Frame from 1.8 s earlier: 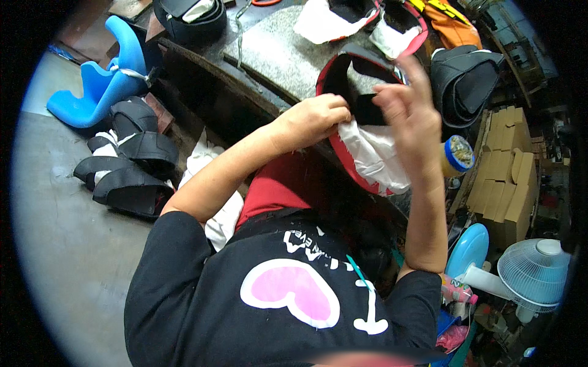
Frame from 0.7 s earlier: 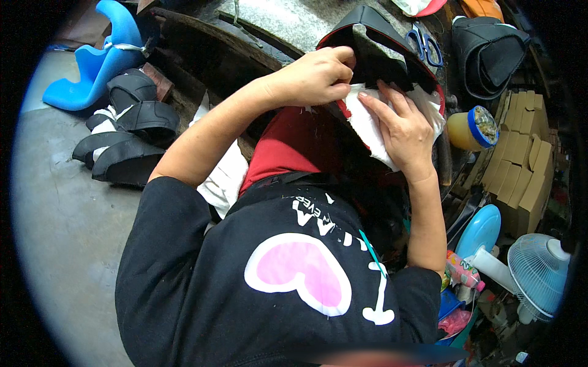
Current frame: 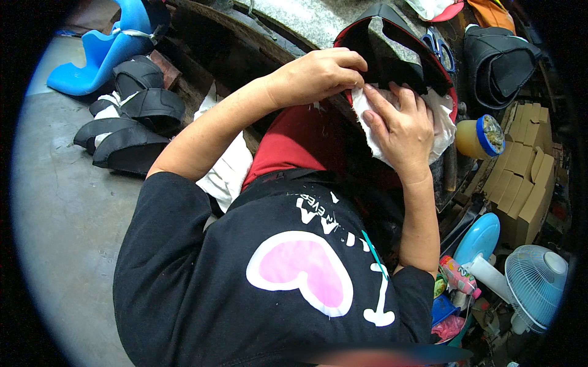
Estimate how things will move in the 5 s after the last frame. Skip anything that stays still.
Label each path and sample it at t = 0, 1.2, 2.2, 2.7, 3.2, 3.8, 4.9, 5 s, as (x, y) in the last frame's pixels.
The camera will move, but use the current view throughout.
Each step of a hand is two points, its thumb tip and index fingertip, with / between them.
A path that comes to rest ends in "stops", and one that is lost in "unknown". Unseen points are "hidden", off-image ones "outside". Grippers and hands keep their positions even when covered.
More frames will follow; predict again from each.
left hand: (350, 86)/(361, 83) (344, 91)/(356, 86) (347, 80)/(364, 74) (363, 91)/(364, 83) (371, 82)/(371, 71) (368, 81)/(376, 71) (369, 74)/(372, 69) (370, 76)/(373, 70)
right hand: (368, 112)/(369, 88) (369, 113)/(369, 87) (366, 113)/(377, 95) (402, 103)/(398, 95) (402, 103)/(398, 96) (393, 106)/(387, 99) (335, 132)/(343, 113) (335, 131)/(344, 113)

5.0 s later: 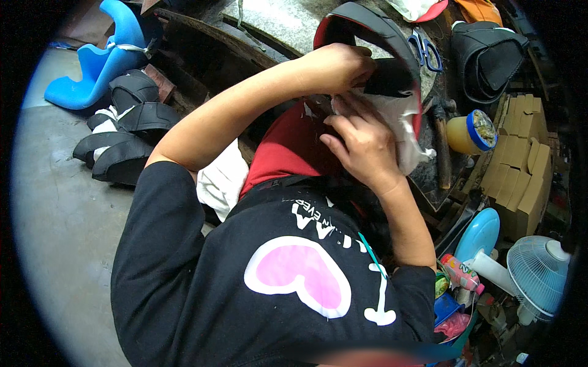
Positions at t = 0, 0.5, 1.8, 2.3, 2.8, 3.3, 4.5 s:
black and red shoe upper with white lining: (381, 89) (381, 86) (404, 88) (404, 88) (404, 88) (397, 68) (390, 71)
left hand: (358, 81)/(361, 75) (346, 104)/(357, 95) (481, 149)/(492, 123) (483, 150)/(498, 132) (480, 94)/(492, 86) (347, 85)/(361, 75) (356, 68)/(353, 66)
right hand: (326, 137)/(334, 119) (354, 127)/(358, 118) (491, 175)/(490, 156) (484, 165)/(486, 150) (509, 181)/(523, 168) (447, 76)/(467, 41) (358, 107)/(364, 87)

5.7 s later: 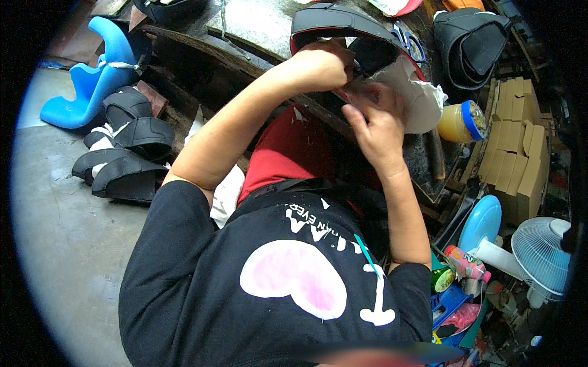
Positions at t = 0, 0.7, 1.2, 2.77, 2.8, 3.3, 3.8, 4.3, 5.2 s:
black and red shoe upper with white lining: (375, 67) (349, 82) (365, 86) (366, 83) (366, 83) (345, 84) (346, 82) (345, 83) (339, 85)
left hand: (345, 73)/(342, 70) (355, 62)/(360, 54) (393, 68)/(410, 59) (441, 26)/(438, 11) (429, 28)/(429, 15) (363, 66)/(369, 58) (367, 61)/(367, 54) (367, 58)/(368, 56) (371, 72)/(367, 59)
right hand: (346, 108)/(351, 92) (381, 80)/(401, 50) (454, 139)/(467, 118) (405, 86)/(427, 53) (400, 81)/(422, 49) (384, 87)/(407, 57) (377, 75)/(411, 41) (382, 70)/(406, 40) (358, 87)/(382, 69)

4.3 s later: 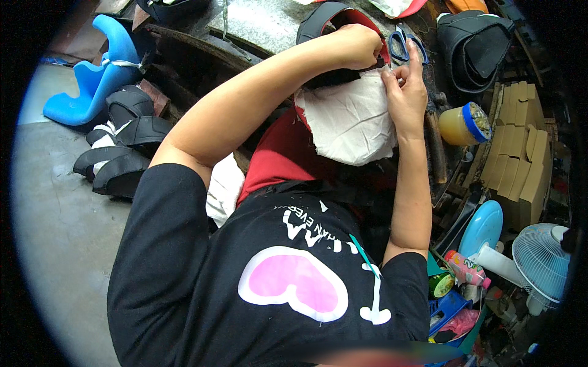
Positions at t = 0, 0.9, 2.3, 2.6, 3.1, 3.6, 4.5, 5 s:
black and red shoe upper with white lining: (346, 84) (340, 87) (341, 84) (342, 86) (343, 86) (344, 85) (363, 86) outside
left hand: (369, 59)/(370, 58) (373, 74)/(369, 60) (371, 53)/(369, 52) (371, 57)/(367, 52) (368, 63)/(368, 57) (376, 58)/(374, 53) (388, 63)/(392, 53) (323, 34)/(323, 5)
right hand: (384, 72)/(408, 42) (359, 89)/(383, 70) (359, 87)/(377, 64) (357, 91)/(373, 70) (358, 96)/(368, 80) (360, 99)/(369, 79) (400, 99)/(438, 69) (378, 55)/(412, 21)

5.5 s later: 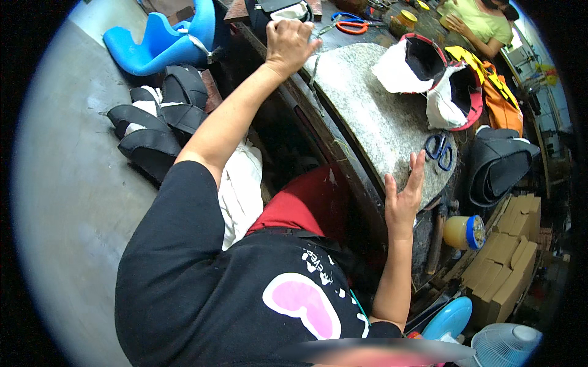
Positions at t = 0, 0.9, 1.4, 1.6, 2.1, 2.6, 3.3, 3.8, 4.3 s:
black and red shoe upper with white lining: (278, 13) (301, 4) (405, 149) (416, 191) (416, 185) (412, 177) (406, 188) (402, 174) (403, 179)
left hand: (318, 41)/(312, 26) outside (407, 2)/outside (442, 96)/(446, 79) (421, 168)/(445, 159) (382, 215)/(423, 198) (466, 190)/(477, 179) (404, 187)/(428, 150) (405, 206)/(431, 151)
right hand: (388, 175)/(423, 151) (391, 173)/(429, 153) (428, 248)/(504, 215) (426, 209)/(470, 193) (425, 199)/(466, 193) (424, 195)/(465, 188) (424, 188)/(465, 179) (433, 190)/(472, 181) (423, 203)/(438, 199)

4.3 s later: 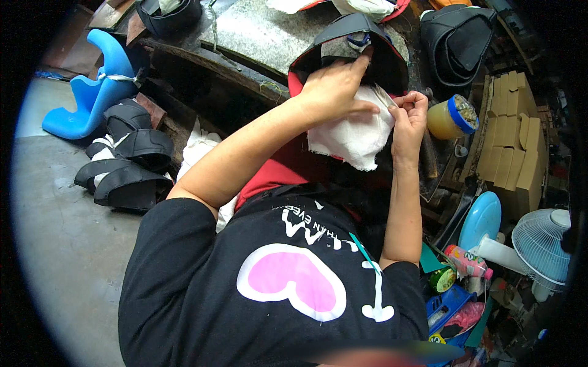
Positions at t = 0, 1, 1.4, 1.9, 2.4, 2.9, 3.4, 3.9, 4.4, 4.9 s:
left hand: (371, 116)/(368, 48) (376, 97)/(379, 76) (364, 93)/(357, 89) (357, 74)/(347, 73) (363, 101)/(358, 90) (360, 95)/(357, 90) (366, 92)/(366, 87) (367, 94)/(369, 89) (367, 96)/(367, 92) (367, 95)/(365, 92)
right hand: (391, 105)/(405, 94) (384, 105)/(394, 95) (388, 107)/(395, 98) (371, 102)/(382, 94) (362, 114)/(380, 106) (368, 119)/(377, 112) (381, 95)/(383, 82) (376, 91)/(382, 78) (380, 94)/(381, 83) (379, 93)/(378, 88)

